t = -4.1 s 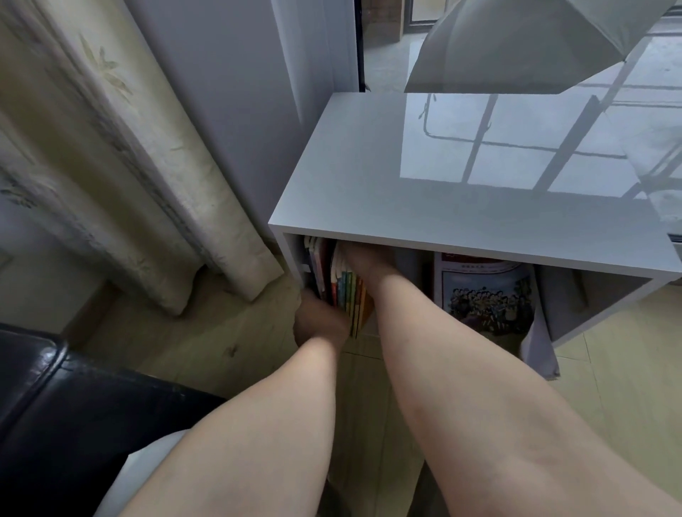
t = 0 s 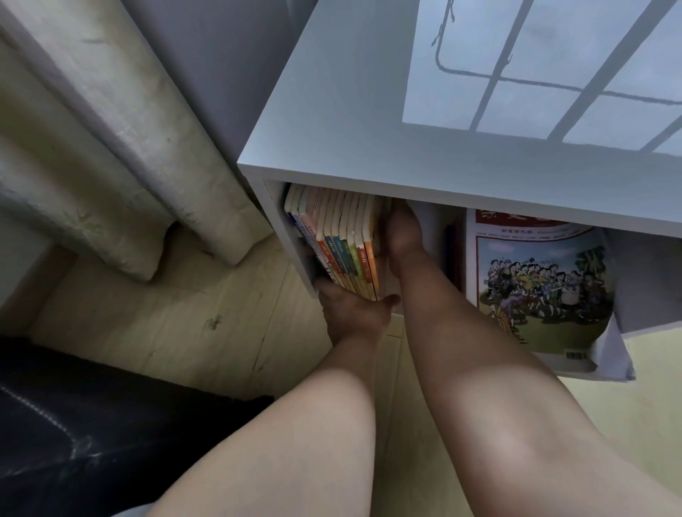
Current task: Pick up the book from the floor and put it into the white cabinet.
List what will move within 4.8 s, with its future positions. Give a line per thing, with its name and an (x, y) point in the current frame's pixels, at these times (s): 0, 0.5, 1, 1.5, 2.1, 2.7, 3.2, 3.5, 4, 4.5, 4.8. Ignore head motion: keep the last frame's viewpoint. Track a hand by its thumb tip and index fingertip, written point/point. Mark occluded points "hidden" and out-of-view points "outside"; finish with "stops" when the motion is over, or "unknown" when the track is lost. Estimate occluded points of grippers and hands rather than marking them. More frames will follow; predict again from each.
white magazine with red title and cartoon cover: (541, 290) (541, 290) (531, 285) (533, 282) (515, 341) (488, 379) (514, 397) (505, 394) (502, 411) (495, 414) (513, 428)
flexible orange paperback: hidden hidden hidden hidden hidden hidden (520, 308) (509, 314) (516, 327) (525, 329) (549, 350)
thick cream book with red back: hidden hidden hidden hidden hidden hidden (523, 321) (510, 336) (509, 352) (517, 357) (527, 373)
small thick orange book: hidden hidden hidden hidden hidden hidden hidden (510, 325) (511, 341) (521, 346) (534, 362)
brown book with Chinese title: hidden hidden hidden hidden hidden hidden (521, 279) (514, 278) (504, 296) (522, 297) (545, 313)
thin tan book: hidden hidden hidden hidden hidden hidden (525, 289) (515, 290) (512, 306) (526, 309) (551, 325)
thin dark blue book: hidden hidden hidden hidden hidden hidden (502, 296) (492, 298) (448, 319) hidden hidden
left hand: (398, 291)/(331, 274) (430, 325)/(421, 350) (519, 311)/(473, 325) (513, 315)/(503, 322) (475, 379)/(469, 389) (467, 380)/(468, 370) (482, 427)/(486, 393) (469, 422)/(476, 387) (451, 385)/(462, 391) (466, 281)/(460, 290) (566, 353)/(521, 328)
right hand: (387, 202)/(367, 206) (464, 232)/(467, 223) (582, 351)/(641, 356) (599, 356)/(578, 343) (574, 443)/(548, 418) (544, 429)/(509, 387) (567, 454)/(533, 380) (557, 444)/(533, 369) (543, 453)/(538, 423) (533, 425)/(523, 416) (581, 432)/(533, 407)

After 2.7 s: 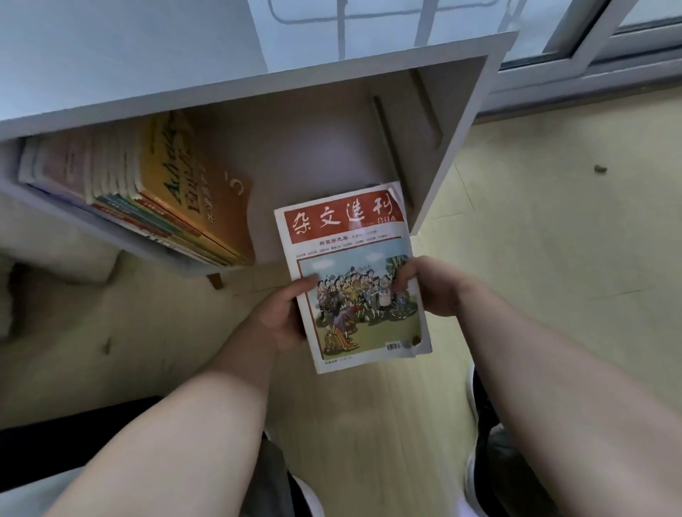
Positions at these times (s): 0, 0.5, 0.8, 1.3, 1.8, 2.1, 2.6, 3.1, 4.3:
white magazine with red title and cartoon cover: (354, 279) (379, 285) (378, 287) (382, 302) (382, 308) (391, 311) (395, 334) (389, 361) (390, 357)
flexible orange paperback: hidden (353, 209) (356, 219) (368, 228) (371, 227) (390, 235) (400, 269) (409, 301) (419, 293)
thick cream book with red back: hidden (360, 219) (363, 237) (370, 252) (374, 252) (382, 261) (394, 305) (390, 340) (412, 329)
small thick orange book: hidden hidden (361, 228) (368, 242) (374, 242) (384, 249) (405, 284) (415, 315) (423, 311)
brown book with Chinese title: hidden (344, 184) (348, 187) (349, 206) (358, 200) (376, 206) (394, 246) (404, 278) (413, 269)
thin tan book: hidden (351, 190) (352, 197) (358, 212) (366, 209) (384, 214) (400, 255) (411, 289) hidden
thin dark blue book: hidden (336, 204) (338, 212) (312, 244) hidden hidden hidden hidden hidden
left hand: (325, 285)/(334, 279) (351, 317)/(355, 291) (351, 321)/(353, 292) (331, 298)/(343, 300) (304, 203)/(309, 215) (390, 229)/(364, 226) (392, 302)/(378, 260) (412, 333)/(379, 277) (403, 313)/(390, 282)
right hand: (394, 295)/(375, 279) (419, 307)/(391, 265) (418, 306)/(396, 259) (417, 319)/(412, 299) (404, 301)/(402, 300) (436, 290)/(403, 288) (441, 301)/(416, 295) (423, 338)/(435, 320) (437, 327)/(462, 305)

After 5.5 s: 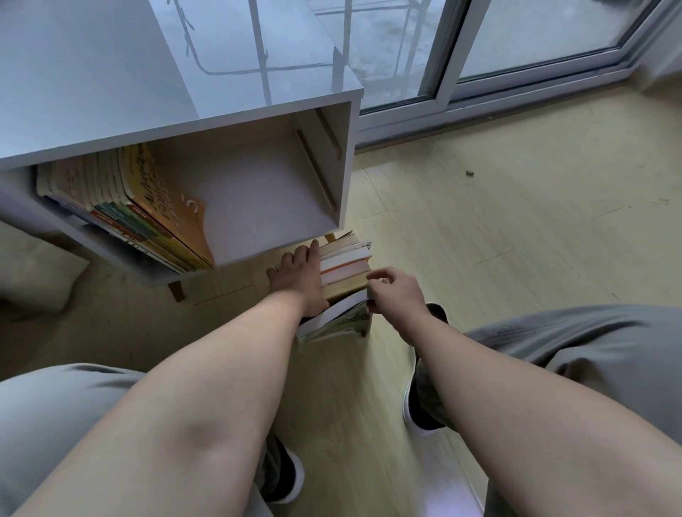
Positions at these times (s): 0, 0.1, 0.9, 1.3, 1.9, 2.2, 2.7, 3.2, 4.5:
white magazine with red title and cartoon cover: (338, 318) (341, 316) (357, 328) (427, 254) (311, 233) (308, 238) (312, 239) (314, 239) (324, 234)
flexible orange paperback: (345, 259) (347, 258) (347, 260) (348, 266) (330, 262) (326, 263) (324, 262) (328, 262) (339, 260)
thick cream book with red back: (345, 286) (346, 286) (347, 292) (344, 305) (337, 296) (335, 297) (333, 299) (333, 299) (339, 297)
small thick orange book: (345, 273) (347, 272) (346, 272) (347, 279) (335, 274) (329, 275) (332, 273) (333, 276) (340, 273)
brown book with Chinese title: (338, 243) (340, 242) (339, 244) (344, 250) (318, 249) (308, 251) (307, 251) (308, 251) (333, 245)
left hand: (326, 303)/(313, 241) (326, 303)/(315, 245) (330, 298)/(319, 253) (326, 305)/(323, 255) (332, 301)/(294, 248) (326, 304)/(280, 255) (321, 261)/(303, 257) (316, 257)/(302, 251) (300, 244)/(292, 234)
right hand: (368, 286)/(363, 281) (367, 301)/(362, 286) (382, 312)/(376, 305) (465, 248)/(451, 247) (331, 230)/(333, 227) (330, 236)/(324, 226) (332, 242)/(336, 229) (336, 241)/(335, 232) (377, 252)/(365, 243)

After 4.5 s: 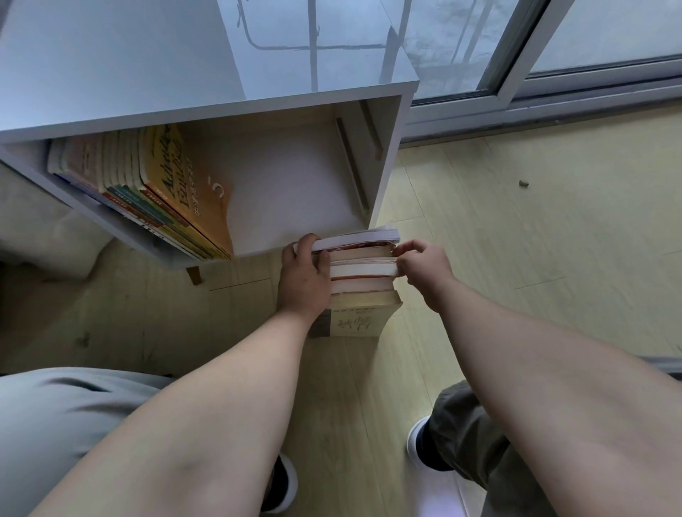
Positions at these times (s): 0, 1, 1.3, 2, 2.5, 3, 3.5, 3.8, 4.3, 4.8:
white magazine with red title and cartoon cover: (350, 241) (350, 237) (348, 237) (353, 234) (353, 233) (352, 231) (358, 238) (356, 236) (352, 225) (333, 235)
flexible orange paperback: (362, 271) (357, 268) (347, 268) (376, 273) (366, 282) (433, 299) (445, 263) (445, 246) (438, 228) (404, 206)
thick cream book with red back: (357, 312) (359, 309) (357, 314) (358, 322) (362, 323) (362, 333) (362, 347) (362, 345) (362, 333) (360, 344)
small thick orange book: (361, 286) (363, 281) (350, 284) (366, 297) (370, 300) (367, 298) (367, 302) (365, 303) (365, 288) (368, 310)
thin tan book: hidden hidden hidden (366, 261) (369, 257) (363, 264) hidden hidden hidden (371, 290)
left hand: (322, 249)/(315, 236) (318, 248)/(313, 230) (321, 250)/(313, 231) (317, 248)/(314, 229) (319, 246)/(313, 231) (319, 241)/(313, 229) (325, 258)/(321, 242) (324, 252)/(318, 238) (319, 266)/(325, 243) (330, 264)/(327, 267)
right hand: (405, 268)/(393, 256) (376, 251)/(391, 251) (358, 266)/(365, 254) (422, 283)/(410, 265) (410, 289)/(397, 276) (472, 289)/(460, 284) (518, 274)/(506, 260) (513, 250)/(498, 215) (505, 226)/(493, 188) (457, 207)/(462, 166)

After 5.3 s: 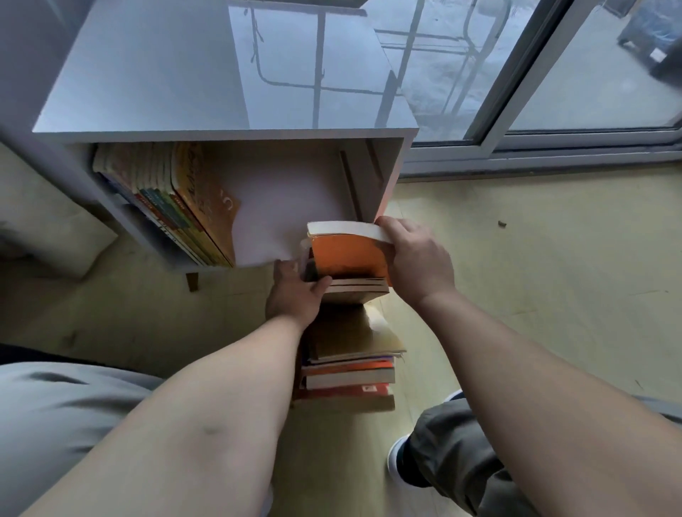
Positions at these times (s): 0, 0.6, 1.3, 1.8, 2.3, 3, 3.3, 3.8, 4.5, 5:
white magazine with red title and cartoon cover: (306, 254) (306, 254) (340, 231) stops
flexible orange paperback: (350, 250) (317, 264) (337, 247) stops
thick cream book with red back: (346, 400) (346, 400) (346, 400) (346, 400) (346, 400) (346, 400) (336, 402) (336, 399) (328, 354) (367, 333)
small thick orange book: (350, 375) (350, 375) (350, 375) (350, 375) (350, 375) (350, 375) (337, 378) (337, 375) (331, 341) (368, 319)
brown book with Chinese title: (352, 290) (328, 279) (336, 269) (345, 261) (343, 263) (339, 271) stops
thin tan book: (352, 334) (352, 334) (352, 334) (352, 334) (352, 334) (353, 362) (347, 368) (347, 367) (355, 336) (393, 321)
thin dark blue book: (346, 365) (346, 365) (346, 365) (346, 365) (346, 365) (346, 418) (339, 426) (338, 424) (355, 341) (393, 328)
left hand: (328, 278)/(293, 263) (321, 272)/(300, 271) (311, 247)/(306, 260) (302, 245)/(312, 274) (323, 248)/(318, 267) (311, 370)/(313, 382) (316, 382)/(322, 397) (310, 387)/(318, 398) (317, 331)/(320, 346) (342, 319)/(334, 326)
right hand: (387, 241)/(380, 218) (341, 262)/(339, 249) (373, 246)/(386, 254) (372, 248)/(365, 252) (369, 249)/(368, 261) (371, 368)/(395, 370) (357, 387)/(375, 395) (355, 383)/(372, 401) (384, 342)/(387, 350) (411, 343)/(402, 343)

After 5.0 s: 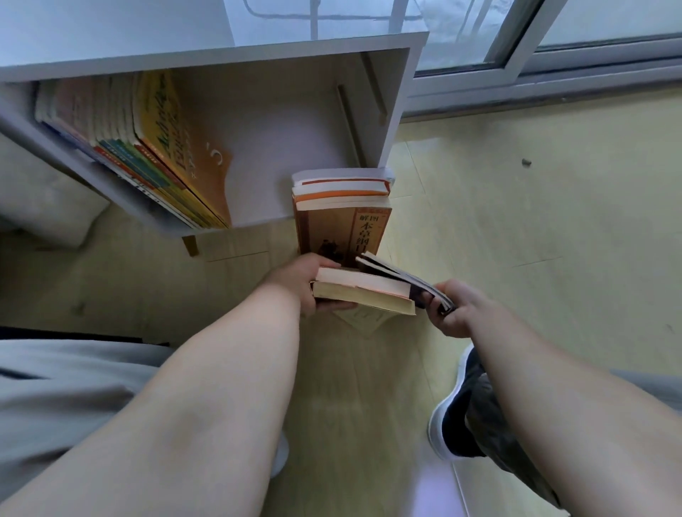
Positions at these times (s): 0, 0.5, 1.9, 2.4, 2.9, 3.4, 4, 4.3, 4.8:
thick cream book with red back: (363, 300) (356, 250) (343, 225) (340, 234) (339, 245) (341, 250) (339, 247) (339, 246) (353, 254)
small thick orange book: (363, 280) (346, 217) (336, 212) (334, 221) (334, 231) (351, 234) (341, 229) (335, 219) (348, 232)
thin tan book: (405, 276) (419, 322) (345, 239) (343, 247) (342, 258) (342, 263) (339, 258) (341, 256) (350, 268)
thin dark blue book: (405, 285) (417, 332) (337, 260) (335, 267) (333, 273) (332, 276) (329, 273) (331, 273) (337, 279)
left hand: (350, 276)/(342, 284) (323, 225)/(333, 237) (311, 219)/(325, 228) (304, 234)/(314, 241) (304, 240)/(304, 250) (351, 242)/(321, 242) (328, 253)/(325, 240) (291, 249)/(297, 238) (327, 246)/(320, 238)
right hand: (426, 298)/(417, 298) (448, 330)/(458, 328) (368, 227)/(357, 239) (371, 242)/(357, 242) (375, 253)/(360, 253) (374, 258)/(361, 261) (371, 261)/(357, 259) (371, 258)/(358, 258) (368, 254)/(357, 262)

